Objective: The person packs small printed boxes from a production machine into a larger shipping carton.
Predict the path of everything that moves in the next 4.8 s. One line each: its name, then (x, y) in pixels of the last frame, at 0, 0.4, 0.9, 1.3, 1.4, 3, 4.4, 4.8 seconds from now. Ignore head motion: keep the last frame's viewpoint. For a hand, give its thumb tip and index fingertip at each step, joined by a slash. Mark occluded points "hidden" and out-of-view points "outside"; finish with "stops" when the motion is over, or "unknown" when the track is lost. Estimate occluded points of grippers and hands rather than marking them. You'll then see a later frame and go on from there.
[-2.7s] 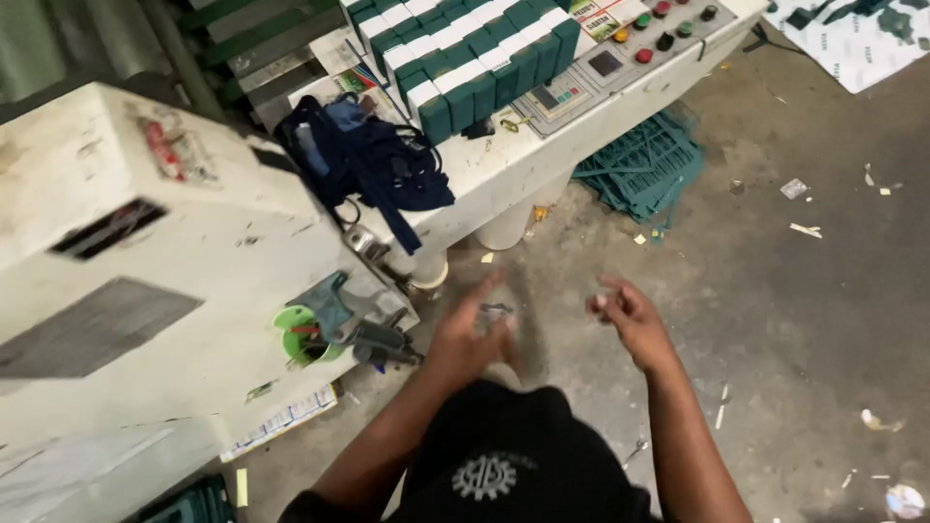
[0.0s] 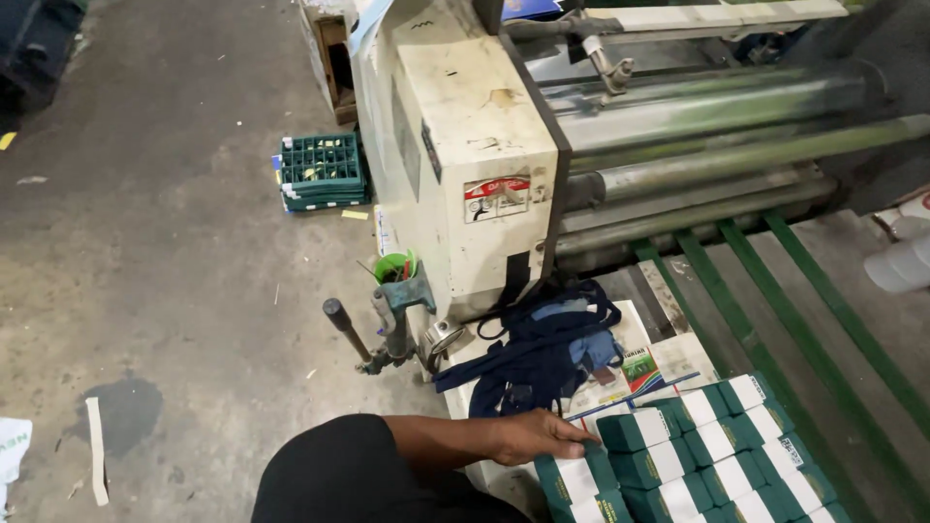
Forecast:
row of green white-banded bundles: (584, 491) (572, 495) outside outside outside outside outside outside
green card bundle with QR code: (573, 471) (562, 476) (520, 519) outside outside outside outside outside
left hand: (577, 451)/(594, 445) (572, 446)/(587, 466) (526, 478)/(547, 500) outside outside unknown

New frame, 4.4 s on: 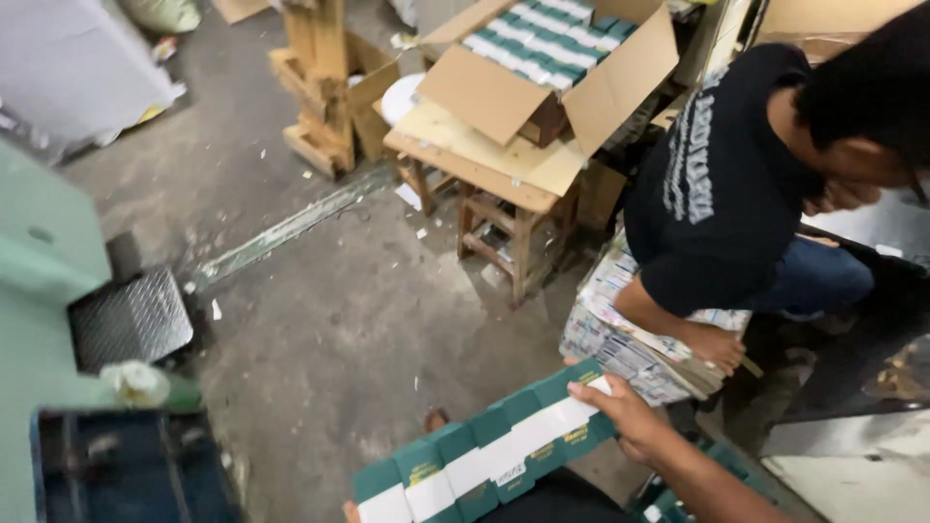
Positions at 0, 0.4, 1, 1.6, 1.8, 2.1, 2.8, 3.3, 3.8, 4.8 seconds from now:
row of green white-banded bundles: (488, 458) (424, 277) (448, 116) (508, 55) (520, 45) (529, 45) (528, 35) (530, 28) (531, 38) (543, 57)
green bundle with white band: (590, 397) (525, 279) (536, 127) (570, 83) (578, 75) (586, 79) (588, 62) (587, 61) (598, 109) (627, 126)
green card bundle with QR code: (381, 500) (337, 279) (382, 114) (466, 48) (483, 36) (487, 33) (493, 24) (492, 16) stops
right hand: (575, 383)/(564, 359) (500, 243)/(503, 241) (513, 83)/(520, 92) (582, 85)/(587, 102) (592, 81)/(592, 95) (587, 66)/(587, 79) (589, 53)/(599, 70) (579, 33)/(612, 50) (590, 64)/(618, 63) (608, 93)/(643, 88)

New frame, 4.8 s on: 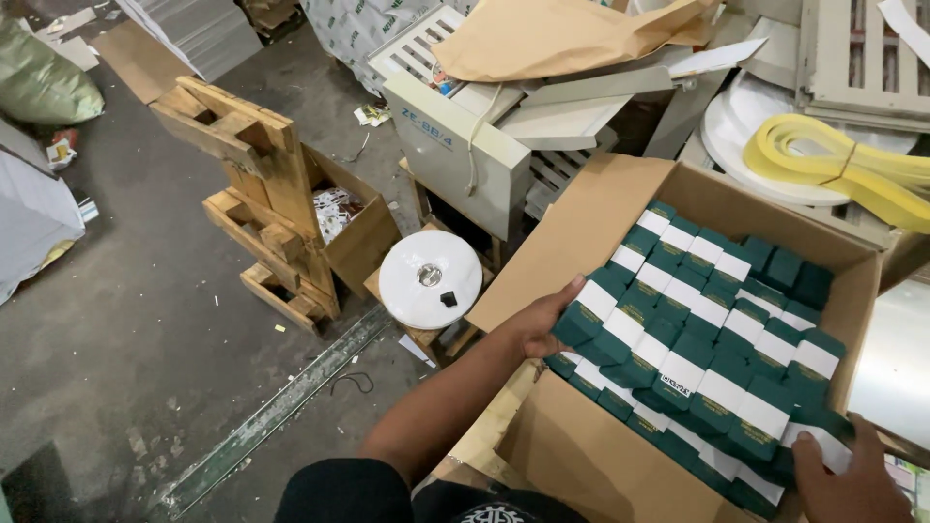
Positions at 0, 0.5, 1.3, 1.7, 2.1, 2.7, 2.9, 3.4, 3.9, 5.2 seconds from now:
row of green white-banded bundles: (680, 370) (681, 369) (668, 377) (651, 390) (639, 395) (671, 380) (664, 366) (715, 385) (705, 387) (683, 377)
green bundle with white band: (814, 446) (842, 465) (918, 444) (892, 450) (833, 416) (824, 372) (815, 376) stops
green card bundle with QR code: (590, 307) (588, 307) (575, 310) (553, 320) (540, 322) (578, 311) (587, 311) (592, 310) (527, 280) (570, 390)
white and yellow paper band: hidden hidden hidden hidden hidden hidden hidden hidden (535, 281) (571, 414)
left hand: (577, 278)/(606, 297) (573, 279)/(594, 292) (564, 284)/(590, 302) (546, 290)/(570, 304) (535, 290)/(557, 305) (563, 284)/(592, 303) (570, 280)/(599, 298) (580, 292)/(598, 295) (506, 263)/(550, 270) (517, 397)/(561, 341)
right hand: (804, 437)/(864, 428) (856, 452)/(904, 435) outside outside (870, 403)/outside (802, 375)/(869, 345) (669, 384)/(722, 327) (587, 367)/(640, 279) (589, 375)/(624, 291) (542, 417)/(607, 373)

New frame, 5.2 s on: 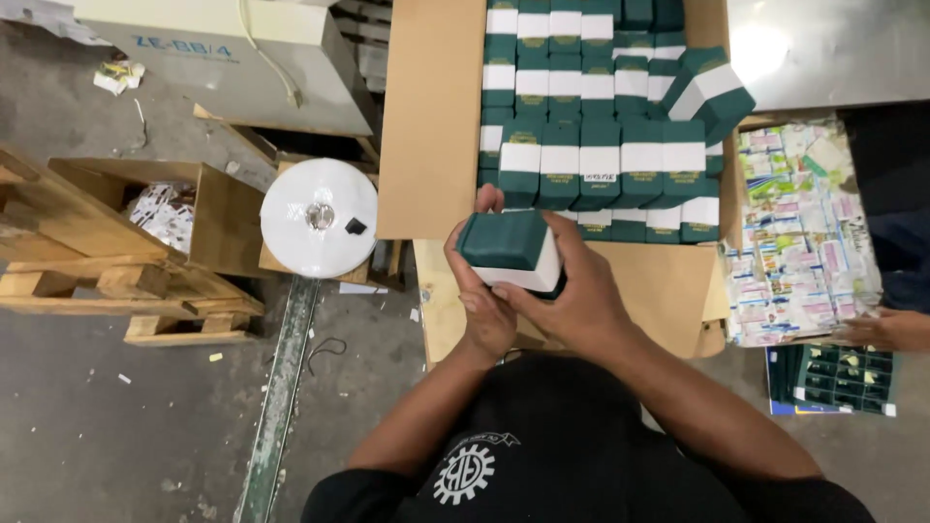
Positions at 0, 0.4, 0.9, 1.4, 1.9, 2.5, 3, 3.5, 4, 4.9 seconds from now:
green card bundle with QR code: (510, 251) (533, 266) (579, 258) (584, 267) (542, 323) (459, 346) (416, 331) (455, 323) stops
white and yellow paper band: (523, 273) (535, 293) (571, 278) (563, 283) (549, 332) (453, 356) (413, 343) (461, 332) (447, 331) (450, 336)
left hand: (465, 296)/(474, 208) (458, 280)/(492, 226) (536, 284)/(517, 232) (553, 297)/(529, 237) (524, 361)/(531, 235) (459, 369)/(435, 298) (404, 340)/(396, 311) (455, 325)/(436, 306) (451, 324)/(419, 301) (454, 319)/(420, 299)
right hand: (499, 292)/(535, 211) (515, 302)/(551, 230) (578, 294)/(575, 227) (593, 299)/(566, 233) (570, 347)/(520, 299) (566, 258)/(540, 243) (500, 311)/(504, 276) (481, 315)/(476, 298) (466, 320)/(474, 296) (458, 345)/(456, 357)

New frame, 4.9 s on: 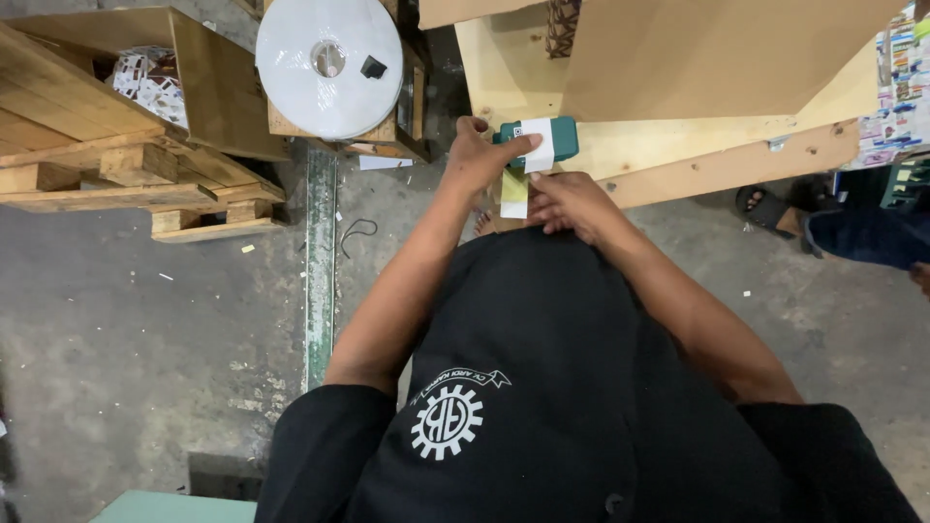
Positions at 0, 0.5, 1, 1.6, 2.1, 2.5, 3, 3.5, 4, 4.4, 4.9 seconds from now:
white and yellow paper band: (526, 167) (533, 169) (528, 168) (529, 169) (525, 126) (540, 130) (535, 116) (531, 115) (521, 174) (525, 179) (526, 180)
left hand: (534, 140)/(482, 126) (532, 138)/(483, 125) (531, 147)/(491, 108) (510, 155)/(493, 157) (531, 182)/(508, 80) (523, 184)/(516, 103) (519, 185)/(505, 112) (515, 178)/(511, 121) (514, 154)/(503, 125) stops
right hand: (537, 176)/(532, 194) (536, 190)/(537, 198) (560, 162)/(566, 125) (549, 175)/(562, 137) (544, 168)/(528, 75) (556, 180)/(548, 99) (556, 179)/(553, 144) (555, 174)/(554, 123) (535, 183)/(547, 120) (547, 150)/(566, 134) (540, 150)/(560, 129)

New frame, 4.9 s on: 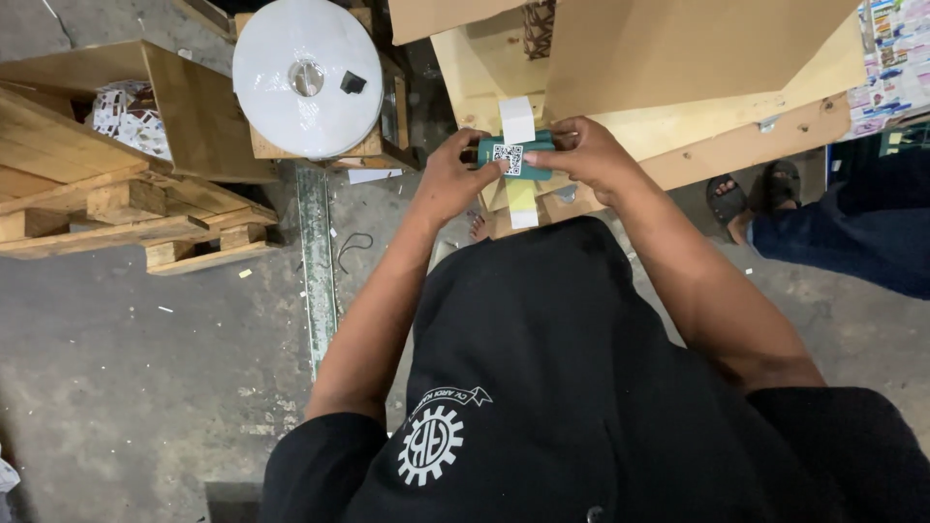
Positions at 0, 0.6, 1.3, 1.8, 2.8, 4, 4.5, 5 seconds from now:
left hand: (505, 166)/(487, 138) (501, 184)/(488, 143) (513, 197)/(497, 114) (504, 187)/(480, 111) (514, 178)/(476, 123) (515, 148)/(503, 148) (515, 163)/(505, 125) (508, 168)/(506, 141)
right hand: (531, 158)/(549, 134) (527, 184)/(546, 137) (534, 198)/(559, 133) (532, 183)/(552, 102) (529, 180)/(556, 108) (530, 134)/(540, 117) (526, 136)/(547, 116) (513, 99)/(519, 56)

